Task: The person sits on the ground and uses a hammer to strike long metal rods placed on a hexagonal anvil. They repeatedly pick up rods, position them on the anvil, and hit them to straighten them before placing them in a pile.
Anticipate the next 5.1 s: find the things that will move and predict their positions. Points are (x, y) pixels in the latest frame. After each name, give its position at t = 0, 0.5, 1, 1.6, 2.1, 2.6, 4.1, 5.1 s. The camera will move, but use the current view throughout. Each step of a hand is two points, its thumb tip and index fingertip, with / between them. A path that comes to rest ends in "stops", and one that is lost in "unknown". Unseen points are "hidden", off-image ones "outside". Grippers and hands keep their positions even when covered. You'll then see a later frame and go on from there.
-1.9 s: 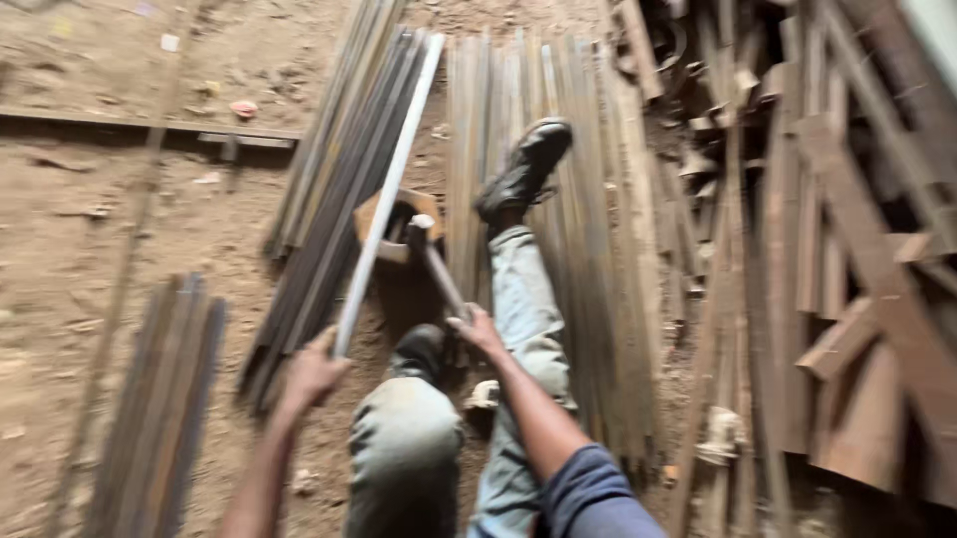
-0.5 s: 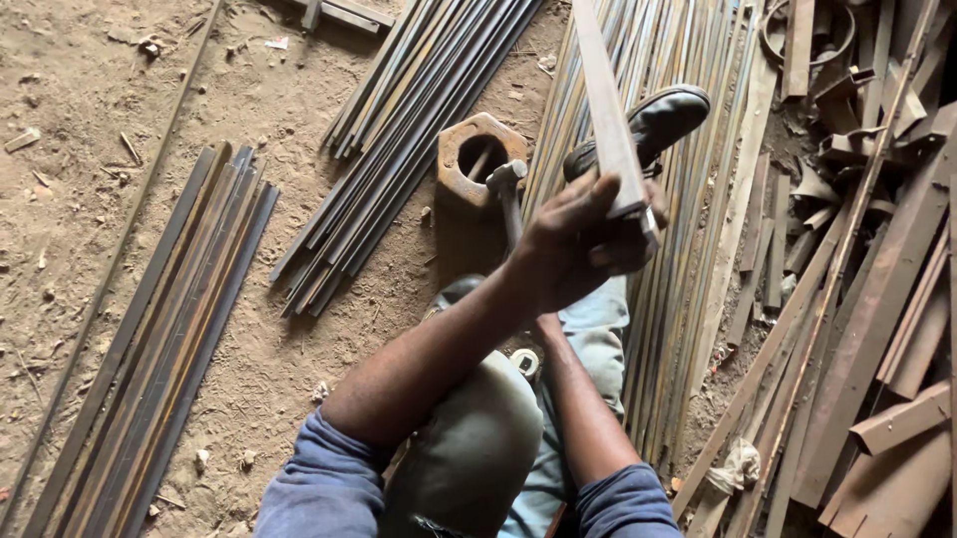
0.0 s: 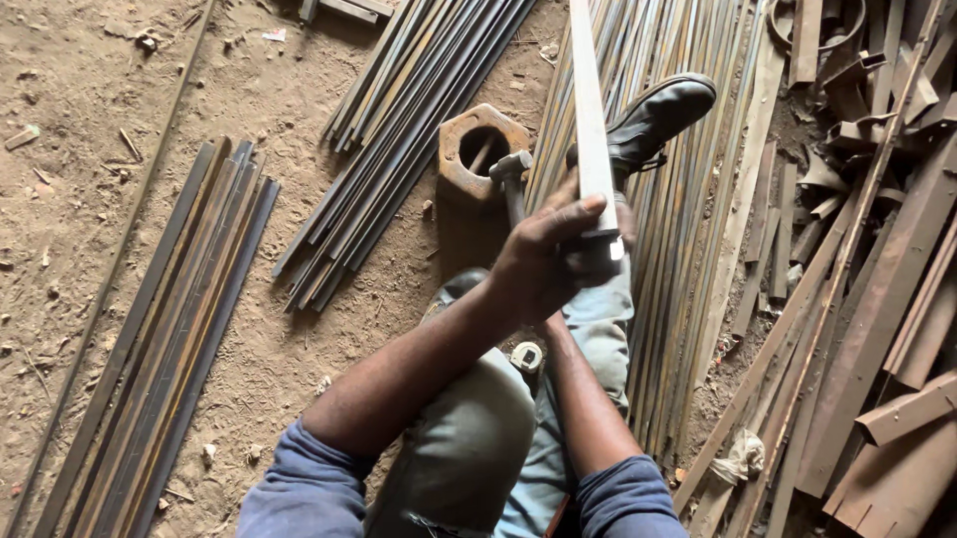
hammer: (514, 202) (516, 208) (523, 226) (521, 212) (535, 209) (731, 58) (524, 193) (539, 144)
long grey angle-iron rod: (589, 112) (618, 100) (495, 139) (464, 178) (471, 169) (399, 267) (352, 337) (338, 352)
left hand: (590, 201)/(615, 178) (614, 154)/(652, 132) (476, 190)/(496, 187) (427, 284)/(416, 271) (446, 221)/(438, 209) (397, 273)/(393, 278) (340, 351)/(333, 378) (316, 385)/(310, 418)
right hand: (520, 275)/(526, 252) (549, 254)/(553, 257) (519, 274)/(519, 271) (519, 265)/(521, 258) (531, 259)/(530, 264) (591, 170)/(587, 157) (536, 248)/(530, 270) (546, 221)/(544, 240)

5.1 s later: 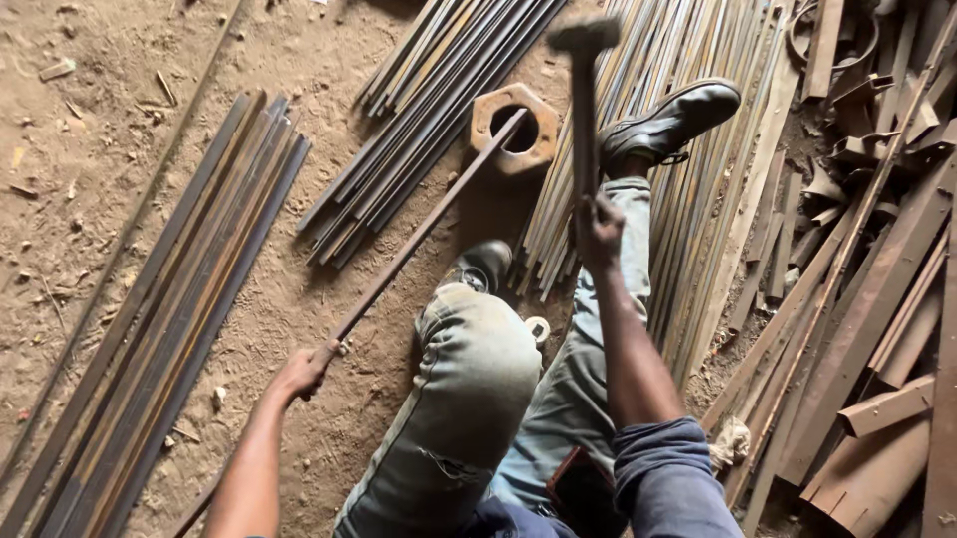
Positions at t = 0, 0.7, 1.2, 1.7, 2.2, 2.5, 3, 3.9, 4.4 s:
hammer: (585, 120) (547, 191) (602, 135) (542, 188) (553, 196) (554, 194) (555, 205) (552, 185) (557, 196)
long grey angle-iron rod: (359, 314) (364, 311) (349, 325) (386, 285) (508, 120) (519, 110) (646, 67) (728, 33) (505, 143)
left hand: (336, 343)/(327, 375) (336, 344)/(332, 369) (328, 341)/(323, 373) (305, 376)/(297, 412) (446, 247)/(429, 195) (428, 245)/(429, 213) (621, 122)/(653, 121) (713, 70)/(743, 116) (454, 256)/(440, 220)
right hand: (584, 196)/(578, 216) (550, 236)/(559, 250) (592, 217)/(582, 230) (544, 230)/(548, 250) (556, 241)/(558, 262) (555, 241)/(558, 257) (560, 245)/(561, 262) (554, 261)/(559, 263) (559, 240)/(558, 261)

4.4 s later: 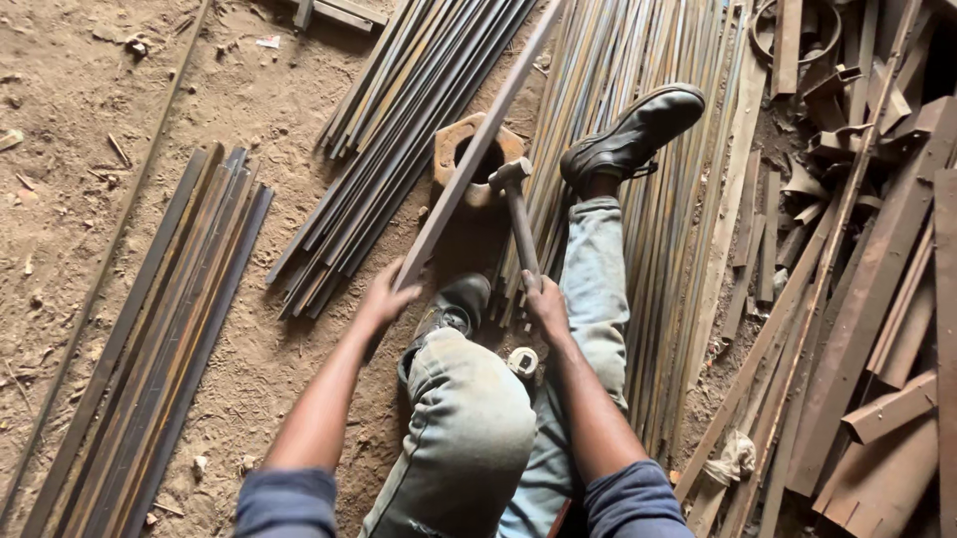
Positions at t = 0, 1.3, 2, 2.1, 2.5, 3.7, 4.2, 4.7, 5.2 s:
hammer: (519, 224) (574, 92) (518, 209) (520, 210) (508, 203) (509, 228) (506, 237) (505, 234) (507, 246)
long grey angle-iron rod: (464, 172) (325, 323) (281, 378) (241, 400) (131, 451) (155, 327) stops
long grey angle-iron rod: hidden hidden hidden hidden hidden hidden (392, 128) (483, 98) (596, 63)
left hand: (421, 293)/(404, 256) (271, 389)/(271, 380) (256, 461)/(262, 456) (234, 487)/(223, 475) (135, 514)/(112, 510) (353, 245)/(346, 232) (319, 233)/(322, 231) (436, 235)/(425, 202) (591, 131)/(646, 99)
right hand: (525, 269)/(527, 289) (552, 186)/(549, 184) (530, 275)/(544, 264) (530, 275)/(543, 262) (513, 283)/(530, 274) (513, 292)/(525, 286) (512, 302)/(524, 292) (504, 301)/(520, 290) (503, 303)/(520, 294)

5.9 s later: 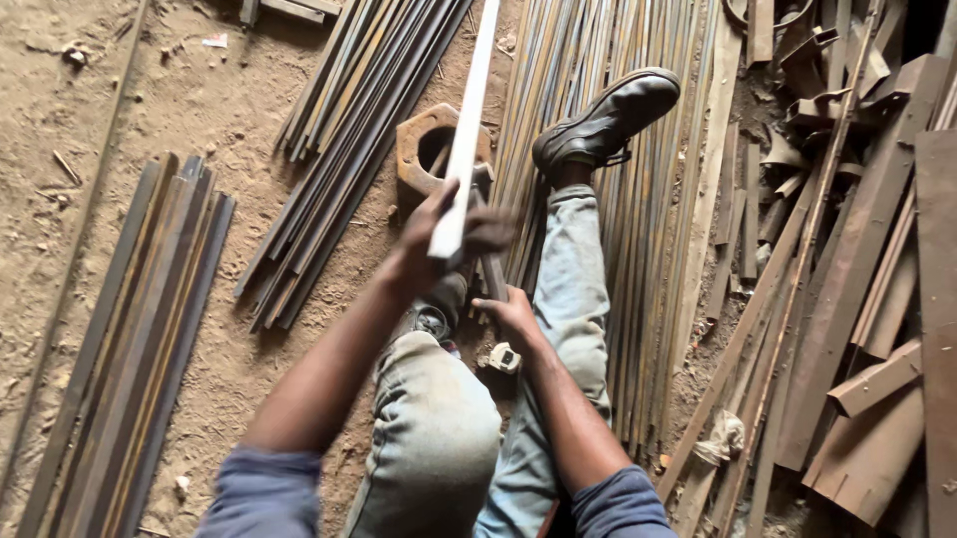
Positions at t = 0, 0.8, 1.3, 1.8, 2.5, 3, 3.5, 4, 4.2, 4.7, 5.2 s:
hammer: (487, 247) (748, 60) (602, 50) (482, 170) (549, 82) (495, 220) (491, 216) (487, 192) (487, 193) (492, 193) (503, 248)
long grey angle-iron rod: (471, 112) (457, 132) (453, 141) (431, 173) (398, 262) (413, 220) (477, 175) (533, 141) (530, 140) (512, 136) (463, 171)
left hand: (443, 184)/(478, 197) (403, 235)/(384, 243) (394, 260)/(376, 264) (366, 322)/(348, 322) (308, 445)/(294, 444) (358, 406)/(328, 384) (467, 237)/(510, 226) (541, 215)/(603, 174) (534, 207)/(600, 167) (510, 196)/(570, 209) (444, 243)/(478, 249)
right hand: (477, 301)/(483, 298) (581, 107)/(588, 100) (550, 132)/(571, 126) (510, 219)/(524, 190) (523, 209)/(532, 197) (506, 294)/(512, 282) (501, 299)/(519, 285) (490, 295)/(512, 275) (491, 291)/(511, 275) (498, 292)/(511, 278) (494, 305)/(502, 298)

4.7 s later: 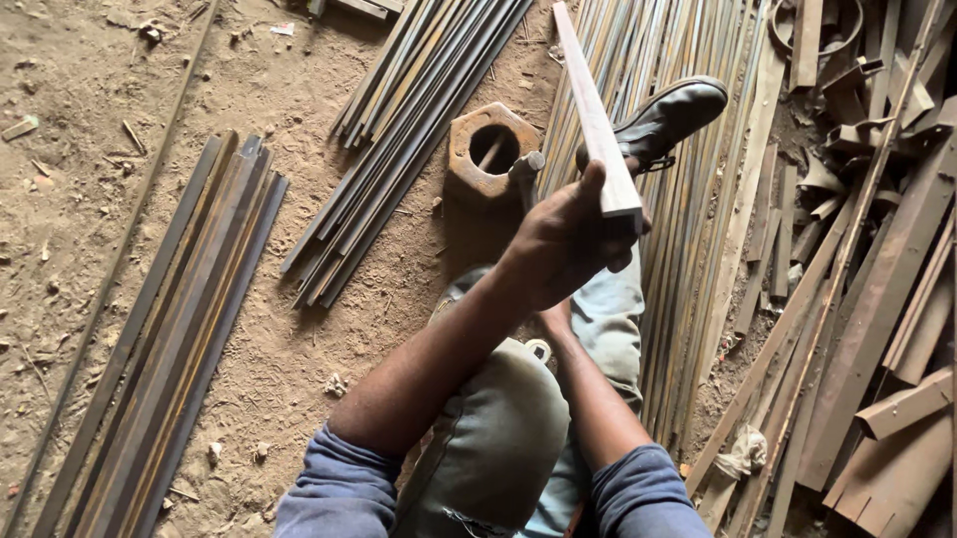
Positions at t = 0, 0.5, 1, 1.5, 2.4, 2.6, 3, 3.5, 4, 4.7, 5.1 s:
hammer: (528, 187) (535, 240) (753, 126) (571, 174) (568, 181) (543, 203) (544, 229) (529, 184) (528, 178) (544, 209) (747, 118)
long grey angle-iron rod: (591, 112) (527, 149) (507, 131) (514, 136) (469, 183) (470, 176) (533, 157) (589, 124) (584, 110) (478, 167) (492, 138)
left hand: (583, 167)/(634, 187) (503, 215)/(530, 226) (441, 258)/(432, 268) (445, 250)/(437, 275) (388, 338)/(383, 364) (398, 332)/(394, 348) (513, 227)/(550, 227) (591, 187)/(639, 152) (580, 161)/(621, 211) (434, 293)/(418, 287) (436, 253)/(420, 271)
right hand: (525, 283)/(538, 271) (521, 294)/(529, 288) (643, 236)/(642, 234) (568, 227)/(565, 236) (553, 244)/(551, 255) (547, 253)/(545, 264) (546, 269)/(552, 271) (535, 279)/(552, 267) (534, 281)/(553, 262) (547, 266)/(543, 281) (651, 208)/(623, 188)

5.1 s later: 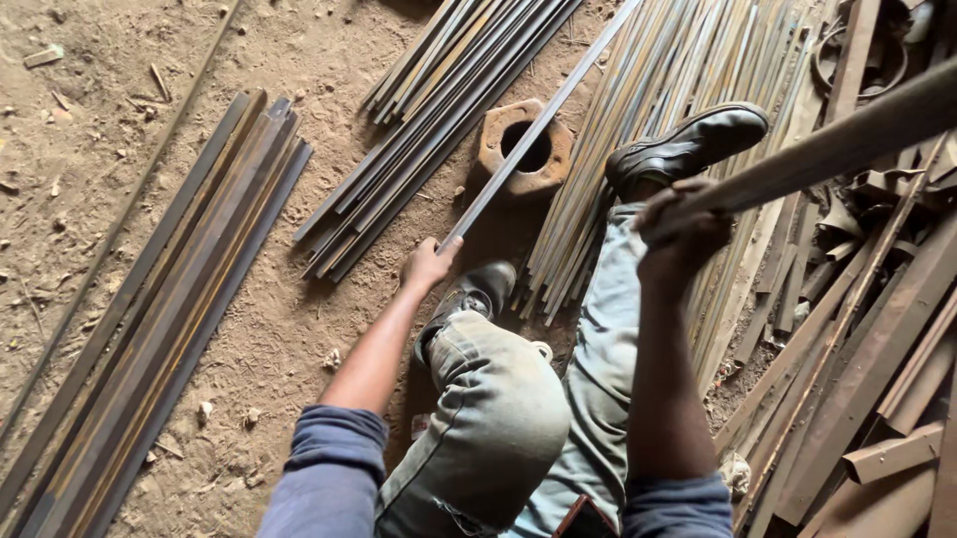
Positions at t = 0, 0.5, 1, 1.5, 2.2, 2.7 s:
hammer: (815, 152) (579, 191) (574, 220) (572, 217) (576, 227) (565, 232)
long grey angle-iron rod: (531, 134) (530, 130) (512, 183) (511, 177) (507, 195) (487, 214)
left hand: (459, 243)/(439, 258) (458, 245)/(444, 262) (434, 308)/(412, 305) (400, 311)/(392, 305) (507, 222)/(476, 192) (499, 219)/(479, 212)
right hand: (699, 230)/(670, 205) (560, 270)/(570, 267) (563, 283)/(585, 275) (558, 279)/(583, 273) (558, 286)/(583, 278) (553, 298)/(574, 294)

